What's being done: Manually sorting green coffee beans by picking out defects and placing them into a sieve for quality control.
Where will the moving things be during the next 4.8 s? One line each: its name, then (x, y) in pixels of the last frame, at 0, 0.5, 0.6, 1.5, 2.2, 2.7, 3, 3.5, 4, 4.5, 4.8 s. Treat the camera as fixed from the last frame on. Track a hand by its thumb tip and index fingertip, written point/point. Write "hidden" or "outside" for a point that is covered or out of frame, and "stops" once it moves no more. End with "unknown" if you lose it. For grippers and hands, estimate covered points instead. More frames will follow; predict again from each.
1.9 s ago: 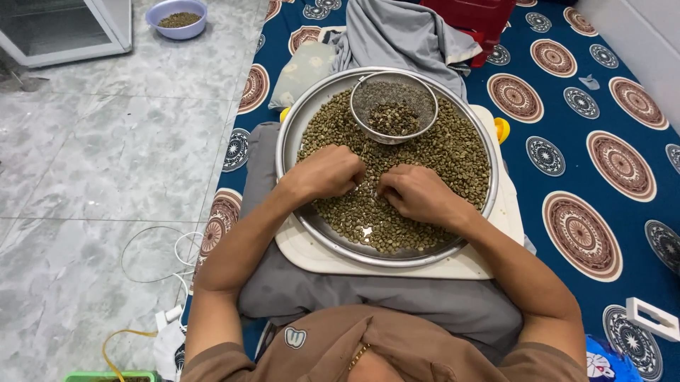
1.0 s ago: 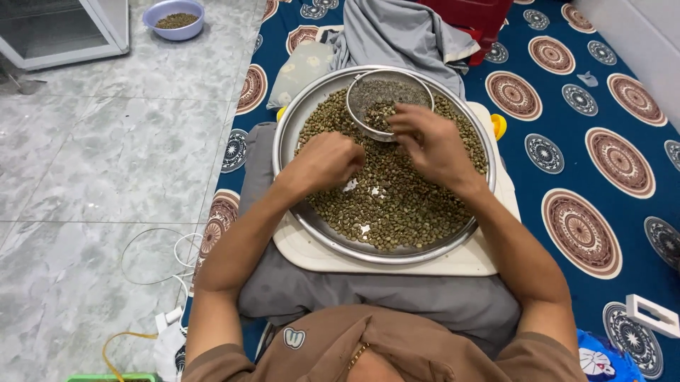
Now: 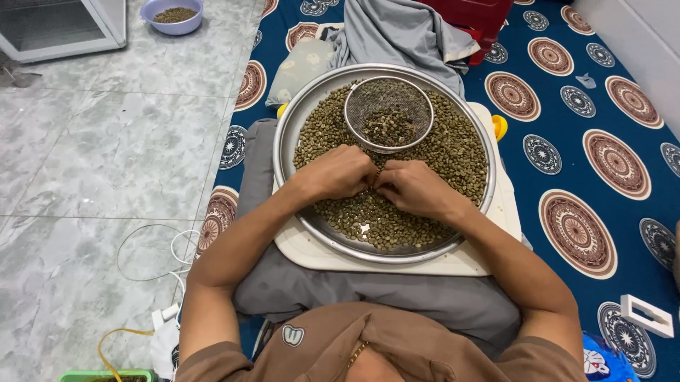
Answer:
left hand: (361, 186)/(366, 188) (364, 190)/(364, 186) (362, 190)/(361, 188) (354, 200)/(354, 201) (361, 191)/(365, 192) (370, 187)/(374, 190) (371, 189)/(370, 191) (366, 182)/(367, 181) (377, 154)/(378, 155) (369, 203)/(368, 203) (363, 190)/(367, 191)
right hand: (385, 191)/(383, 188) (382, 191)/(386, 187) (382, 190)/(385, 186) (384, 190)/(388, 192) (390, 189)/(390, 186) (396, 188)/(395, 186) (398, 184)/(394, 181) (402, 190)/(401, 188) (403, 199)/(406, 195) (401, 161)/(401, 160) (402, 158)/(394, 152)

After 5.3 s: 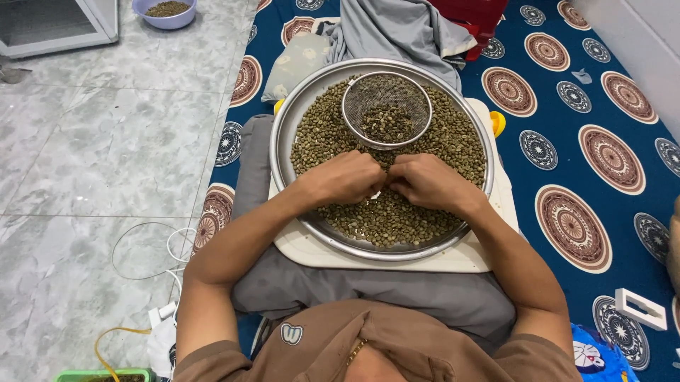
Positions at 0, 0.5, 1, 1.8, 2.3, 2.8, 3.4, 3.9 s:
left hand: (368, 192)/(367, 196) (364, 183)/(367, 188) (363, 182)/(364, 183) (379, 134)/(379, 136) (349, 122)/(362, 118) (363, 178)/(363, 179) (375, 151)/(380, 152) (370, 189)/(370, 190)
right hand: (397, 185)/(391, 183) (385, 193)/(385, 190) (391, 185)/(388, 182) (381, 195)/(383, 193) (379, 192)/(384, 191) (396, 158)/(393, 155) (384, 192)/(385, 187) (397, 188)/(397, 184)

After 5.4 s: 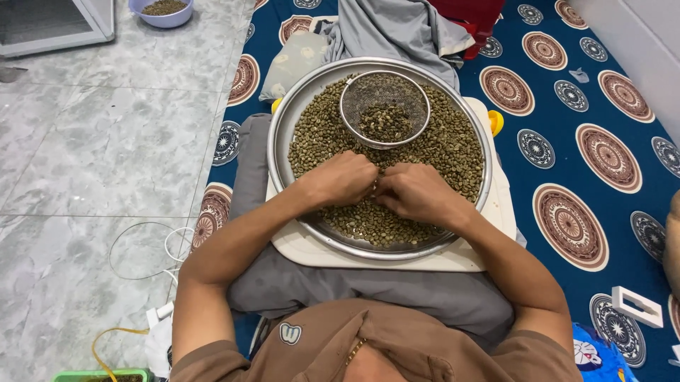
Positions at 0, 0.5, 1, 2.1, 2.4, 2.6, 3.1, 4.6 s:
left hand: (364, 187)/(357, 189) (377, 125)/(376, 125) (342, 172)/(332, 184) (358, 191)/(362, 192) (372, 201)/(379, 203) (361, 195)/(363, 195) (369, 193)/(369, 193) (364, 193)/(363, 195)
right hand: (384, 198)/(387, 196) (388, 152)/(390, 153) (374, 200)/(375, 197) (392, 186)/(387, 183) (391, 195)/(392, 194) (384, 193)/(388, 194) (397, 197)/(400, 195) (398, 198)/(398, 199)

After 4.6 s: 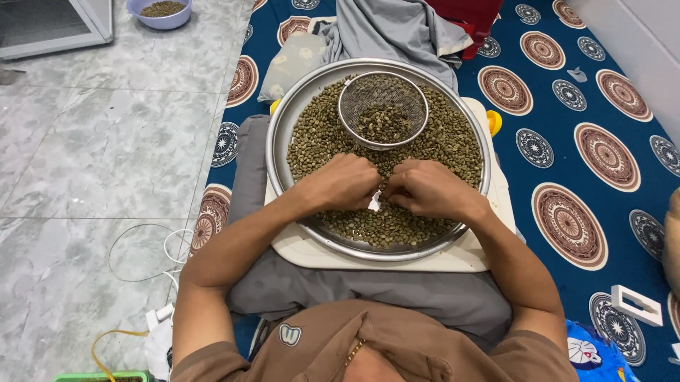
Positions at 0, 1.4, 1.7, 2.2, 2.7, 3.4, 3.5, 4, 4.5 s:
left hand: (363, 193)/(362, 195) (356, 177)/(358, 180) (368, 178)/(369, 180) (356, 182)/(352, 185) (370, 140)/(374, 141) (353, 181)/(351, 184) (368, 154)/(368, 158) (354, 170)/(354, 175) (369, 131)/(372, 135)
right hand: (397, 198)/(397, 199) (389, 180)/(385, 177) (391, 181)/(388, 178) (384, 181)/(385, 178) (385, 187)/(383, 183) (381, 182)/(378, 178) (376, 180)/(375, 177) (375, 186)/(380, 183) (388, 137)/(385, 117)

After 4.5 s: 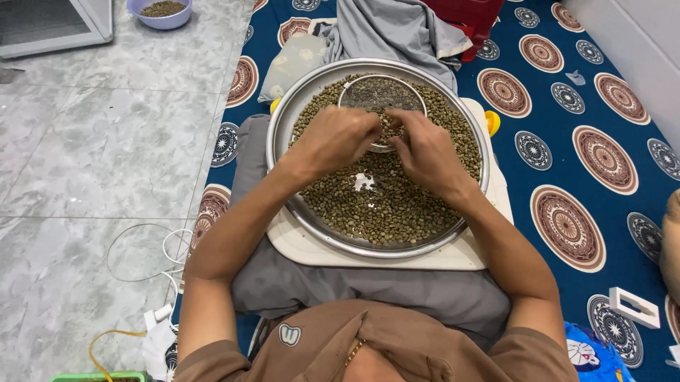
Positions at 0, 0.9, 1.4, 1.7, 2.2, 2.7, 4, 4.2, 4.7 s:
left hand: (371, 129)/(374, 133) (360, 169)/(363, 172) (360, 170)/(356, 171) (372, 125)/(376, 120) (361, 178)/(361, 181) (375, 122)/(376, 122) (367, 181)/(366, 185) (365, 185)/(365, 187) (369, 141)/(373, 141)
right hand: (390, 135)/(387, 116) (399, 134)/(397, 122) (384, 185)/(386, 181) (383, 180)/(386, 180) (392, 136)/(389, 126) (382, 189)/(384, 186) (395, 177)/(390, 175) (393, 176)/(389, 176) (378, 187)/(379, 183)

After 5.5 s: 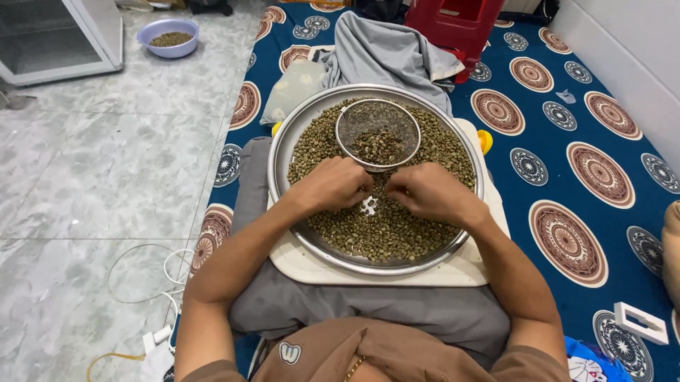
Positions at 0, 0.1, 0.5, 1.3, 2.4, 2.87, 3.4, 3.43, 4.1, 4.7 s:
left hand: (362, 195)/(363, 194) (364, 191)/(366, 190) (364, 192)/(367, 191) (368, 203)/(371, 202) (358, 193)/(361, 192) (357, 192)/(358, 193) (358, 189)/(358, 192) (358, 188)/(358, 192) (361, 190)/(358, 195) (358, 179)/(360, 180)
right hand: (396, 192)/(389, 191) (394, 197)/(389, 194) (398, 194)/(394, 191) (391, 203)/(390, 201) (388, 204)/(390, 202) (378, 196)/(380, 193) (389, 161)/(384, 156) (388, 161)/(384, 155) (380, 206)/(380, 202) (374, 208)/(377, 205)

